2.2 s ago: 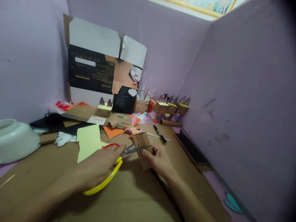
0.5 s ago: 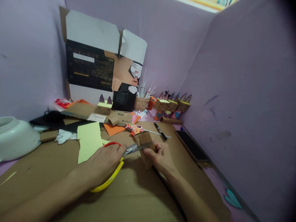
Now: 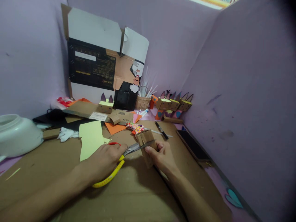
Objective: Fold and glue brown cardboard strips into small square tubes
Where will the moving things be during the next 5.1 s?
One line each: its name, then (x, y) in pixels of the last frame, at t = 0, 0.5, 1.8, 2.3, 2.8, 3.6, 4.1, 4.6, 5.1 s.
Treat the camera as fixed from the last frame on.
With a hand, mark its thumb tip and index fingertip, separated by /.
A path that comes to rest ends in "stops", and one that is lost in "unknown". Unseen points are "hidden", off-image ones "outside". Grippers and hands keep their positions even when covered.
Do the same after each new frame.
red and yellow scissors: (122, 155) (124, 156) hidden (81, 124) (76, 131) (74, 133) stops
long brown cardboard tube: (148, 153) (145, 155) (144, 162) (140, 147) (144, 145) (140, 145) (137, 147) (137, 148) (137, 146)
right hand: (146, 148)/(149, 151) (142, 150)/(145, 155) (137, 153)/(138, 153) (144, 142)/(139, 135) (148, 137)/(143, 129) (144, 144)/(144, 128) (136, 155)/(137, 140) (137, 156)/(137, 141) (140, 149)/(140, 149)

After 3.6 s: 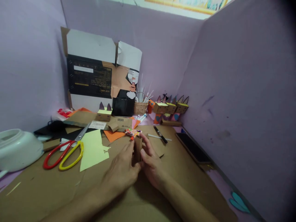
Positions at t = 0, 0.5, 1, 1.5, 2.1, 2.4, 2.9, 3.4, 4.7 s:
long brown cardboard tube: (137, 151) (135, 154) (135, 155) (135, 152) (138, 151) (136, 153) (141, 155) (138, 155) (132, 156)
left hand: (142, 161)/(142, 141) (138, 161)/(137, 150) (135, 161)/(137, 149) (125, 158)/(134, 147) (131, 152)/(126, 151) (129, 150)/(132, 148) (136, 160)/(139, 150) (132, 155)/(136, 153) (127, 150)/(123, 155)
right hand: (141, 150)/(141, 134) (134, 162)/(135, 147) (135, 163)/(134, 148) (137, 156)/(138, 156) (148, 146)/(146, 153) (140, 154)/(138, 156) (139, 158)/(141, 152) (135, 158)/(136, 154) (140, 152)/(141, 160)

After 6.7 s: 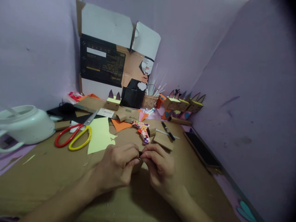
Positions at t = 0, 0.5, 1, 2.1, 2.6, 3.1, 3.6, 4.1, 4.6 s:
long brown cardboard tube: (140, 156) (141, 153) (138, 155) hidden (155, 152) (198, 124) (140, 145) (142, 146) (139, 151)
long brown cardboard tube: (163, 141) (163, 141) (163, 141) (163, 141) (164, 143) (160, 131) (129, 148) (131, 149) (124, 154)
short brown cardboard tube: (121, 116) (121, 116) (121, 116) (125, 117) (122, 122) stops
left hand: (135, 159)/(139, 164) (135, 154)/(136, 158) (133, 144)/(130, 152) (127, 119)/(126, 116) (163, 133)/(164, 128) (163, 139)/(161, 133) (136, 155)/(137, 144) (134, 159)/(137, 148) (132, 159)/(137, 143)
right hand: (146, 158)/(140, 160) (145, 157)/(145, 142) (137, 164)/(135, 152) unknown

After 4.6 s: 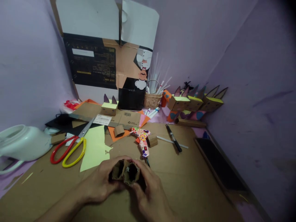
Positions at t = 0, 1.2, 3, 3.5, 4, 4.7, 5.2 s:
long brown cardboard tube: (131, 173) (136, 166) (166, 126) (148, 102) (139, 114) stops
long brown cardboard tube: (118, 171) (125, 161) (124, 124) (132, 110) (129, 117) stops
short brown cardboard tube: (119, 131) (119, 131) (119, 131) (119, 131) (119, 131) (117, 128) (106, 157)
short brown cardboard tube: (152, 141) (152, 141) (152, 141) (152, 141) (152, 141) (155, 141) (130, 184)
left hand: (124, 181)/(132, 160) (125, 181)/(126, 172) (127, 133)/(126, 120) (133, 114)/(131, 111) (119, 122)/(117, 117) (117, 133)/(118, 126) (103, 169)/(111, 147)
right hand: (134, 182)/(132, 160) (131, 181)/(131, 166) (162, 128)/(168, 117) (144, 107)/(151, 100) (153, 123)/(153, 120) (158, 145)/(153, 139) (121, 208)/(141, 198)

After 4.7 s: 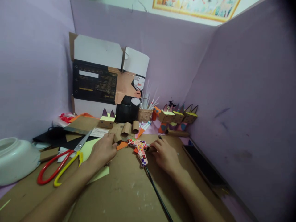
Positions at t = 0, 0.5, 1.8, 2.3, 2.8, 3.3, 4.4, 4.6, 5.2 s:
short brown cardboard tube: (117, 139) (115, 161) (133, 172) (132, 179) (128, 177) (125, 177) (122, 178) (121, 176) (126, 173)
short brown cardboard tube: (152, 150) (136, 187) (143, 176) (147, 175) (146, 174) (132, 183) (133, 184) (134, 181) (137, 177)
left hand: (117, 143)/(117, 137) (116, 171)/(117, 154) (133, 172)/(136, 178) (138, 197)/(139, 165) (132, 185)/(133, 172) (132, 186)/(133, 173) (122, 187)/(127, 164) (122, 186)/(125, 163) (124, 181)/(125, 160)
right hand: (155, 153)/(150, 148) (132, 210)/(150, 197) (135, 187)/(139, 170) (141, 188)/(141, 168) (136, 190)/(140, 170) (117, 214)/(126, 177) (131, 200)/(129, 169) (142, 177)/(128, 173) (133, 193)/(131, 165)

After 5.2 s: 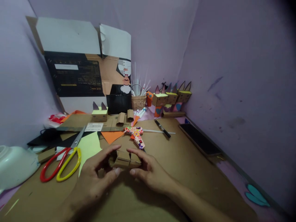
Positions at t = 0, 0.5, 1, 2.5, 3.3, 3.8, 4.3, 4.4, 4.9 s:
short brown cardboard tube: (120, 159) (122, 162) (120, 161) (123, 165) (126, 150) (126, 154) (127, 154) (129, 154) (129, 157)
short brown cardboard tube: (135, 160) (134, 162) (131, 164) (135, 167) (136, 160) (137, 161) (136, 162) (137, 163) (137, 158)
left hand: (119, 166)/(118, 147) (124, 170)/(126, 151) (122, 168)/(122, 146) (117, 161)/(124, 154) (128, 142)/(125, 138) (128, 148)/(124, 142) (128, 152)/(126, 145) (128, 153)/(126, 145) (128, 156)/(135, 144)
right hand: (130, 174)/(125, 151) (128, 175)/(129, 147) (134, 165)/(123, 154) (128, 183)/(123, 161) (140, 149)/(132, 155) (138, 152)/(131, 156) (137, 154)/(131, 160) (137, 154)/(131, 158) (138, 155)/(131, 145)

